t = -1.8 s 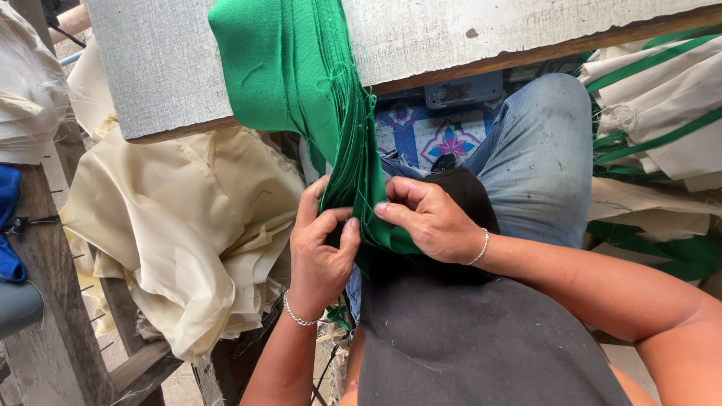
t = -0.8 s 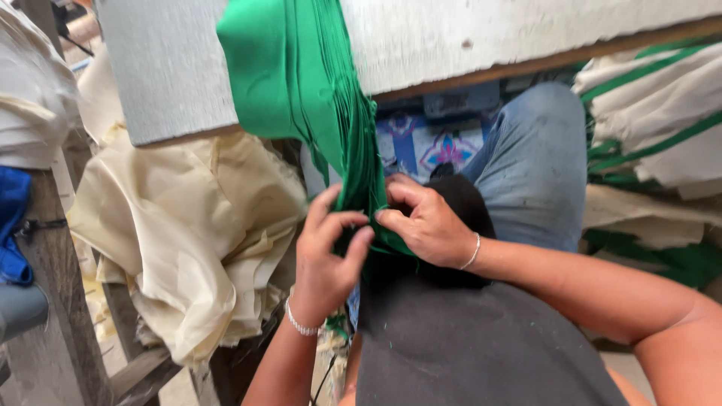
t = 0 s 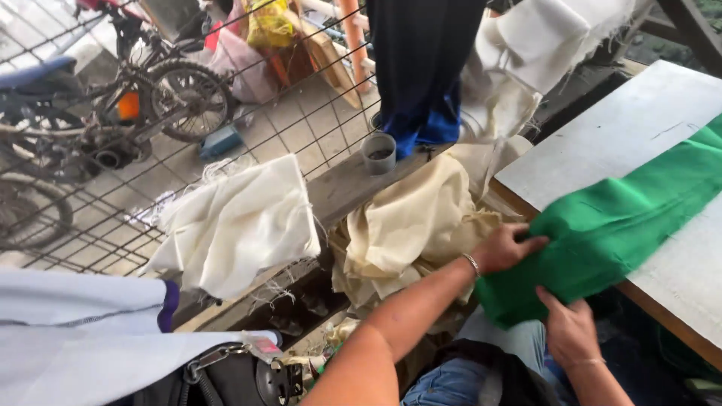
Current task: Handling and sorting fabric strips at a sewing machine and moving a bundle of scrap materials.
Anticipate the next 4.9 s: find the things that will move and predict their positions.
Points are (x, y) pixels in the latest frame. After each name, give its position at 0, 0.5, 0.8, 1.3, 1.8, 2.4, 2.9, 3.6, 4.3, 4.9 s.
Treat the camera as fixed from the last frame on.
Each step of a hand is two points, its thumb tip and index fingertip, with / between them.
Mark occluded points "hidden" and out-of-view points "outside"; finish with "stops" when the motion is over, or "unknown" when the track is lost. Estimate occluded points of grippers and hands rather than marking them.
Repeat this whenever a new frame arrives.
stack of green fabric strips: (615, 220) (588, 205) (605, 178) (617, 165) stops
single green fabric strip: hidden hidden hidden (712, 265) (649, 293) (639, 318) outside outside outside outside
left hand: (545, 241)/(543, 233) (515, 232)/(514, 244) (480, 226)/(476, 222) (637, 344)/(660, 325) outside outside outside outside outside outside
right hand: (537, 285)/(543, 272) (496, 267)/(508, 260) (507, 291)/(510, 287) outside (560, 404)/(543, 401) outside (644, 377)/(697, 353) (716, 352)/outside outside outside

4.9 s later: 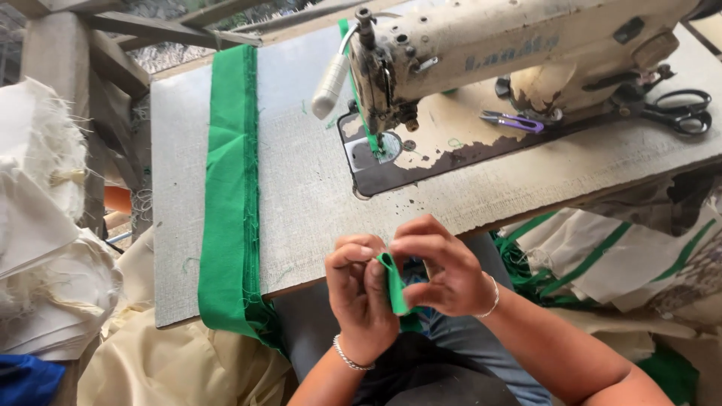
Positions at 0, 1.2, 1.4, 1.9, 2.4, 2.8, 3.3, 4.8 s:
single green fabric strip: (396, 288) (393, 251) (392, 260) (387, 237) (379, 244) (377, 269) (391, 301) (389, 234)
left hand: (371, 266)/(370, 259) (369, 254)/(383, 235) (381, 259)/(371, 246) (384, 240)/(368, 256) (383, 229)/(375, 243) (349, 263)/(339, 257) (415, 276)/(427, 236) (383, 256)/(384, 251)
right hand: (410, 301)/(395, 248) (408, 229)/(406, 229) (409, 241)/(399, 235) (402, 229)/(406, 233) (398, 234)/(396, 238) (382, 247)/(388, 239) (383, 248)/(385, 240) (395, 171)/(401, 183)

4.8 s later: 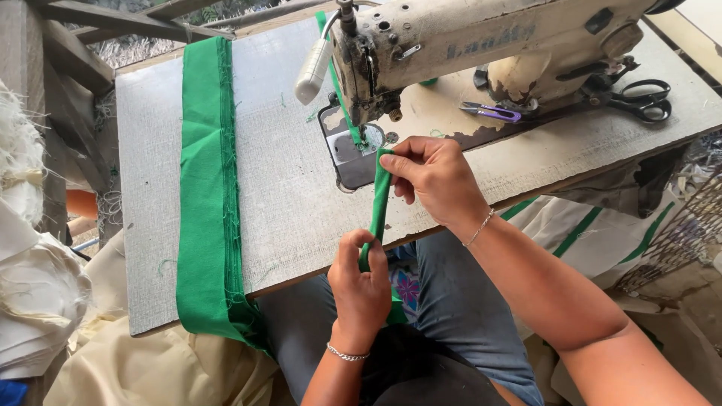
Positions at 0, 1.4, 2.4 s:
left hand: (371, 245)/(372, 241) (381, 220)/(372, 198) (386, 205)/(363, 165)
right hand: (381, 159)/(387, 171) (375, 163)/(380, 159) (378, 193)/(376, 177)

